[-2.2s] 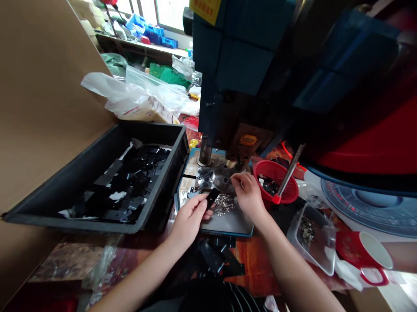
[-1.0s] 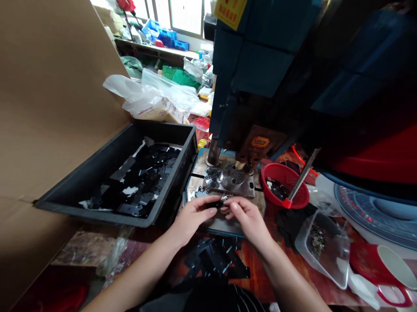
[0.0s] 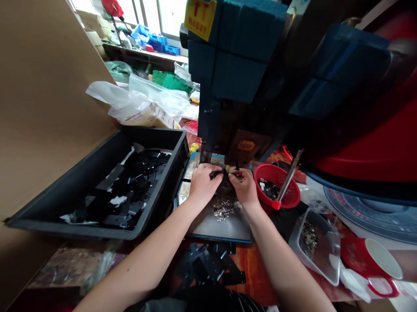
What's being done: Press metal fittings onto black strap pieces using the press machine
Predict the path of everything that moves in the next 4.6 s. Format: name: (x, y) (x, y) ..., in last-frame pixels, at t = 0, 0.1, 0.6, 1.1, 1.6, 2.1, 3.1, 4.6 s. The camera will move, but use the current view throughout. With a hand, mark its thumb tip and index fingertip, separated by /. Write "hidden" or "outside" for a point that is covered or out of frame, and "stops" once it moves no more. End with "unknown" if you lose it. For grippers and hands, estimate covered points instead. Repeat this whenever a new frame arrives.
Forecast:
left hand: (220, 174)/(221, 169) (219, 174)/(221, 168) (218, 173)/(220, 165) (197, 230)/(201, 213) (199, 240)/(206, 223) (201, 237)/(211, 233) (213, 213)/(219, 208) (221, 172)/(222, 171)
right hand: (231, 174)/(231, 174) (230, 175)/(231, 174) (231, 175)/(232, 171) (250, 219)/(246, 215) (244, 232)/(241, 219) (245, 239)/(243, 223) (240, 239)/(232, 235) (230, 185)/(227, 176)

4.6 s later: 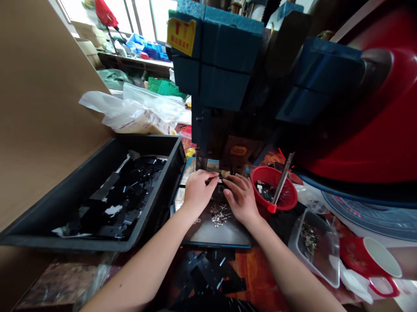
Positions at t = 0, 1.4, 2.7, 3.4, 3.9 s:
left hand: (217, 177)/(219, 176) (199, 214)/(203, 207) (195, 286)/(197, 284) (201, 205)/(204, 199) (198, 206)/(202, 198)
right hand: (226, 190)/(223, 181) (274, 205)/(255, 203) (225, 219)/(221, 220) (224, 179)/(223, 181) (228, 197)/(222, 195)

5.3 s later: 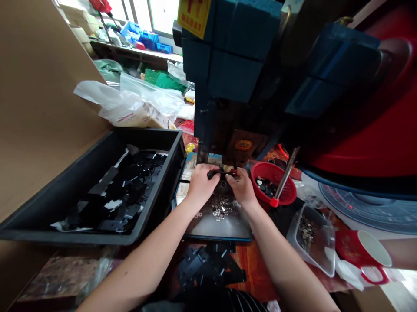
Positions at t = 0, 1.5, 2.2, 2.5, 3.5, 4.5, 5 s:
small flat metal fitting: hidden (205, 235) (203, 233) (199, 223) (210, 190) hidden hidden
left hand: (217, 174)/(219, 169) (196, 239)/(205, 230) (194, 242)/(204, 233) (193, 238)/(201, 224) (204, 196)/(209, 191) (215, 173)/(218, 171) (200, 201)/(203, 195)
right hand: (228, 175)/(226, 172) (244, 233)/(238, 229) (225, 179)/(221, 176) (225, 186)/(221, 177) (231, 209)/(225, 201) (232, 184)/(222, 176) (281, 203)/(264, 199)

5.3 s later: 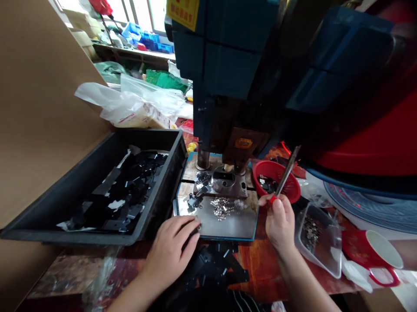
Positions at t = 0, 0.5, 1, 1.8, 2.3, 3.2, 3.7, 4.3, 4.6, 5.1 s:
black strap piece: hidden hidden hidden hidden hidden (238, 274) (232, 244) (222, 219) (224, 205) (220, 174)
left hand: (194, 236)/(199, 222) (196, 243)/(201, 222) (191, 240)/(201, 229) (210, 205)/(217, 201) (206, 205)/(212, 196) (201, 229)/(211, 220) (221, 240)/(227, 238) (216, 224)/(219, 209) (220, 206)/(219, 195) (218, 173)/(219, 171)
right hand: (278, 203)/(268, 201) (275, 201)/(265, 201) (237, 179)/(237, 177) (231, 216)/(228, 218) (229, 180)/(227, 181) (247, 281)/(248, 277) (245, 231)/(234, 238) (227, 224)/(222, 218) (231, 209)/(226, 201) (228, 175)/(227, 172)

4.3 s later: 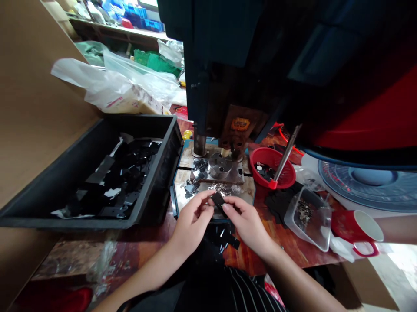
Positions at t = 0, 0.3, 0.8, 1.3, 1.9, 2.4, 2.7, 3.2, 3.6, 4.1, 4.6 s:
black strap piece: (218, 200) (221, 187) (216, 158) stops
small flat metal fitting: hidden hidden (203, 202) (203, 202) (205, 205) (207, 191) (208, 182) (210, 167) (214, 156) hidden hidden
left hand: (213, 206)/(215, 193) (217, 190)/(216, 179) (215, 158)/(215, 156) (213, 159)/(217, 154) (197, 220)/(201, 205) (195, 219)/(202, 214) (205, 188)/(209, 185) (205, 170)/(208, 165) (211, 159)/(212, 155) (214, 158)/(216, 156) (214, 158)/(216, 157)
right hand: (223, 206)/(219, 202) (228, 193)/(223, 185) (225, 161)/(223, 158) (227, 160)/(225, 156) (239, 219)/(235, 205) (241, 220)/(237, 219) (229, 172)/(228, 175) (221, 167)/(220, 163) (220, 168)/(218, 164) (228, 165)/(223, 160) (223, 169)/(221, 163)

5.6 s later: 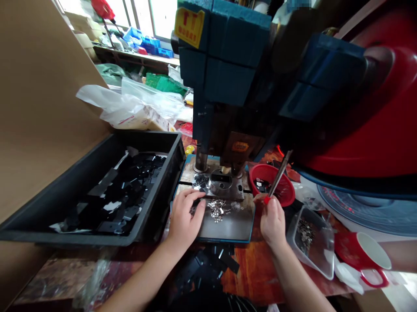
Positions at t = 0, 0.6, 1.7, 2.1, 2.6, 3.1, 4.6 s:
black strap piece: hidden hidden (209, 215) (209, 202) (207, 207) (209, 211) (220, 176)
left hand: (201, 201)/(204, 195) (209, 262)/(216, 258) (202, 209)/(205, 202) (200, 201)/(201, 194) (200, 205)/(203, 197) (204, 212)/(204, 198) (216, 176)/(221, 174)
right hand: (274, 203)/(259, 203) (234, 177)/(235, 178) (228, 189)/(227, 192) (226, 185)/(221, 179) (216, 207)/(212, 203) (224, 216)/(215, 213) (225, 176)/(224, 173)

